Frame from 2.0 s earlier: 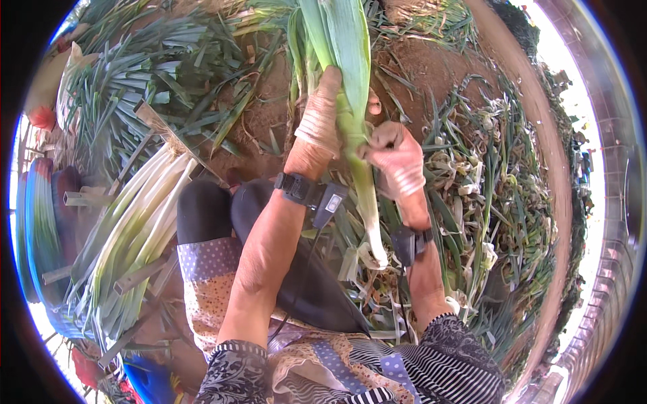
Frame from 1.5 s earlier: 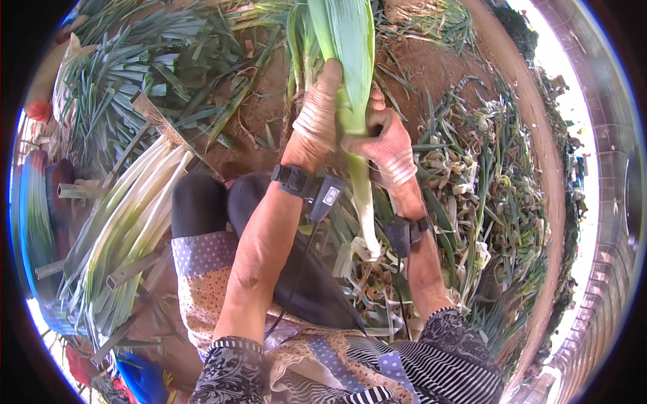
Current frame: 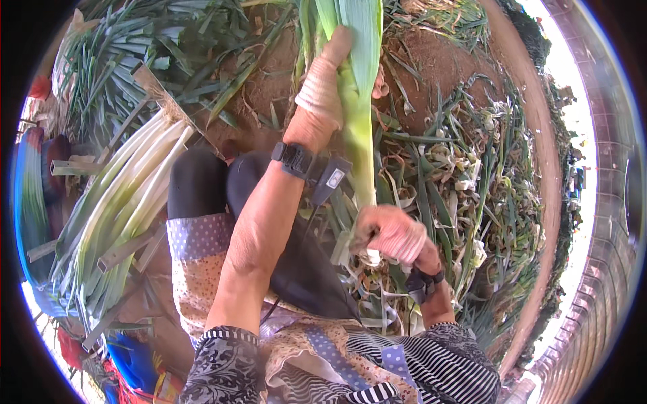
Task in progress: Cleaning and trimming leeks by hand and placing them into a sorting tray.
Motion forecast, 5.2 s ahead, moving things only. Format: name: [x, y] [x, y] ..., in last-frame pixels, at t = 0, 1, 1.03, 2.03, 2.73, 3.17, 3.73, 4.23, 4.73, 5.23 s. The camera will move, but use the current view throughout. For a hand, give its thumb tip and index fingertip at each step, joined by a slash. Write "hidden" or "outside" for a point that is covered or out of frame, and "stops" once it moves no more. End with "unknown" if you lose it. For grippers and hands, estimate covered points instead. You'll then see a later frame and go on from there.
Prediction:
leek with white stalk and green leaves: [357, 106] [348, 83] [350, 83] [340, 89] [321, 131] [301, 113] [307, 99] [318, 121] [329, 142] [314, 119]
left hand: [344, 31]/[374, 49] [329, 30]/[364, 45] [330, 29]/[364, 45] [337, 29]/[350, 39] [315, 23]/[340, 47] [255, 12]/[300, 28] [251, 15]/[278, 35] [286, 28]/[279, 36] [286, 35]/[282, 42] [277, 24]/[281, 28]
right hand: [360, 246]/[361, 238] [361, 131]/[382, 114] [361, 131]/[380, 114] [349, 221]/[349, 216] [368, 287]/[372, 280] [378, 265]/[392, 257] [372, 220]/[373, 213] [375, 248]/[368, 248] [391, 314]/[388, 302] [408, 277]/[431, 260]

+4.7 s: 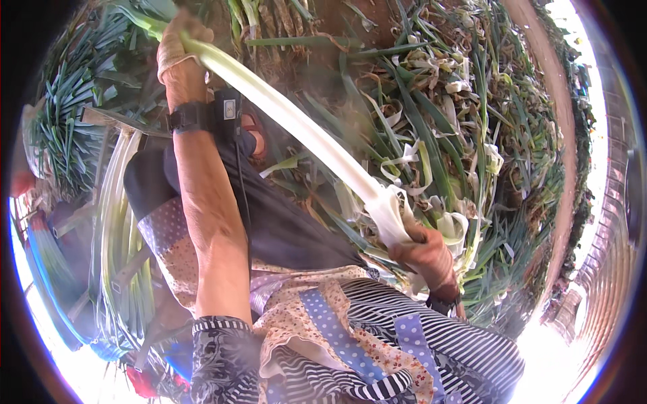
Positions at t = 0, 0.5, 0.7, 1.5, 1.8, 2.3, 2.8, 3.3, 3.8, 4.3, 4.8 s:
leek with white stalk and green leaves: [248, 84] [233, 69] [228, 71] [139, 147] [120, 193] [105, 214] [122, 199] [110, 210] [127, 186] [123, 190] [122, 178]
left hand: [184, 12]/[185, 19] [150, 14]/[161, 13] [131, 32]/[147, 26] unknown
right hand: [391, 251]/[390, 236] [413, 201]/[436, 176] [372, 175]/[392, 141] [414, 192]/[426, 176] [318, 170]/[324, 130] [244, 135]/[232, 109] [291, 145]/[287, 123] [276, 141]/[278, 139] [370, 150]/[379, 133] [295, 162]/[289, 141] [292, 156]/[289, 143]

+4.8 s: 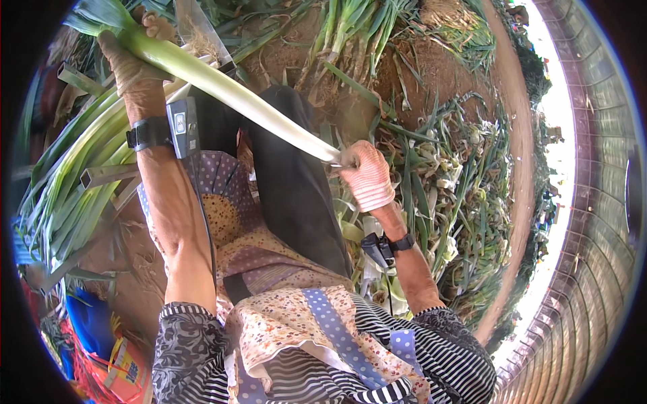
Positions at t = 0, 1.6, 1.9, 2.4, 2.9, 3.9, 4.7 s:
leek with white stalk and green leaves: [202, 78] [221, 71] [227, 68] [209, 56] [205, 40] [273, 31] [361, 92]
left hand: [93, 44]/[146, 7] [136, 14]/[146, 21] [145, 8]/[151, 17] [136, 21]/[159, 18] [149, 7]/outside [172, 2]/outside [365, 62]/[377, 53]
right hand: [337, 171]/[345, 160] [337, 164]/[353, 148] [345, 169]/[353, 169] [393, 188]/[414, 171] [365, 222]/[366, 214] [349, 221]/[366, 214] [349, 247]/[359, 242]

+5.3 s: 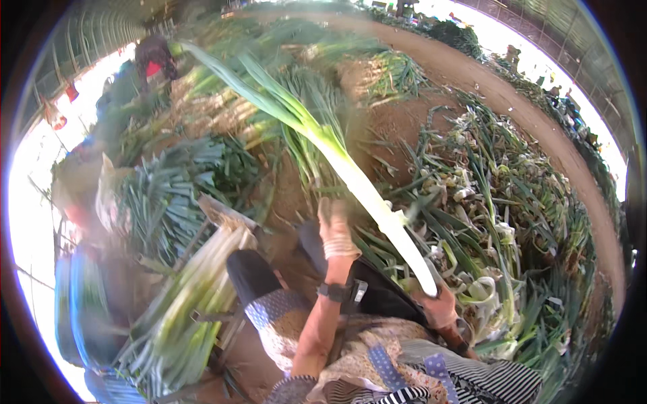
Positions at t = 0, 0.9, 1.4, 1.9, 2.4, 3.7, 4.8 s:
leek with white stalk and green leaves: [339, 160] [310, 203] [306, 231] [313, 235] [310, 243] [296, 256] [296, 238]
left hand: [341, 206]/[330, 198] [237, 170]/[252, 180] [271, 207]/[277, 211] [293, 211]/[299, 215] [282, 210]/[278, 215] [214, 278]/[239, 234] [256, 227]/[267, 211]
right hand: [413, 294]/[424, 288] [467, 276]/[477, 270] [361, 252]/[369, 215] [344, 262]/[340, 227] [416, 266]/[405, 246] [409, 274]/[406, 264] [378, 283]/[375, 256]

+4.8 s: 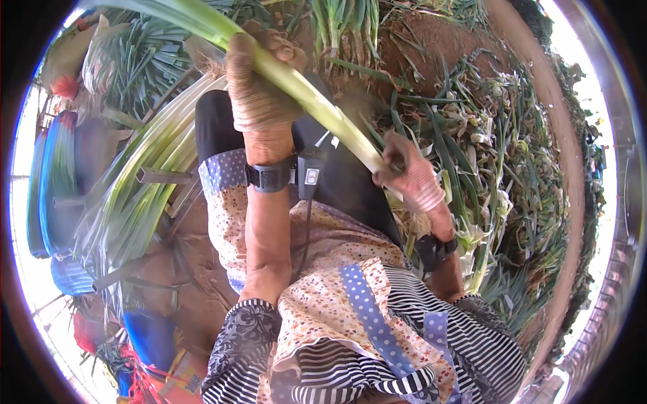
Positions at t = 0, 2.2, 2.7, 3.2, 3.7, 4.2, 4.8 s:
leek with white stalk and green leaves: [288, 81] [250, 96] [254, 94] [265, 110] [248, 109] [237, 104] [243, 110]
left hand: [232, 41]/[258, 28] [149, 115]/[215, 75] [155, 109]/[226, 65] [139, 116]/[194, 74] [144, 83]/[170, 89] [160, 75]/[173, 88] [153, 90]/[163, 98]
right hand: [373, 181]/[380, 146] [319, 146]/[317, 88] [330, 160]/[328, 111] [513, 219]/[517, 199] [415, 162]/[439, 134] [309, 132]/[305, 92] [379, 195]/[371, 167]

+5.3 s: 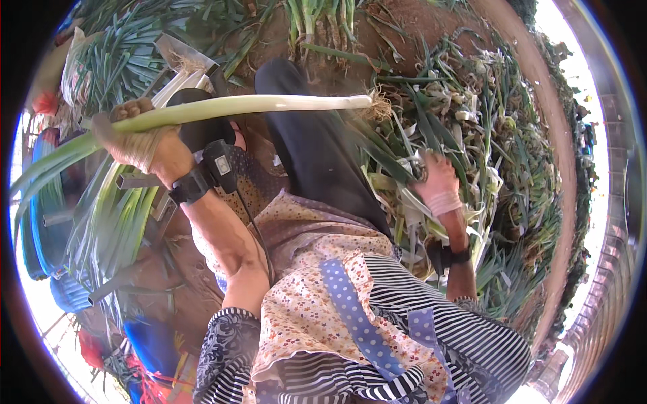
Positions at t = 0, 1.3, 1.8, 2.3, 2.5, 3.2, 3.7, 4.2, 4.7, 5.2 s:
leek with white stalk and green leaves: [207, 108] [217, 106] [229, 118] [232, 118] [243, 112] [234, 116] [232, 115] stops
left hand: [98, 110]/[114, 119] [94, 156]/[119, 86] [94, 152]/[105, 104] [79, 137]/[117, 106] [84, 126]/[121, 105] [102, 120]/[125, 110] [104, 117]/[126, 111] [104, 119]/[127, 115] stops
right hand: [407, 181]/[420, 150] [319, 73]/[324, 56] [417, 143]/[422, 131] [380, 151]/[393, 121] [366, 144]/[372, 109] [362, 138]/[359, 99] [361, 138]/[359, 106] [366, 135]/[365, 102] stops

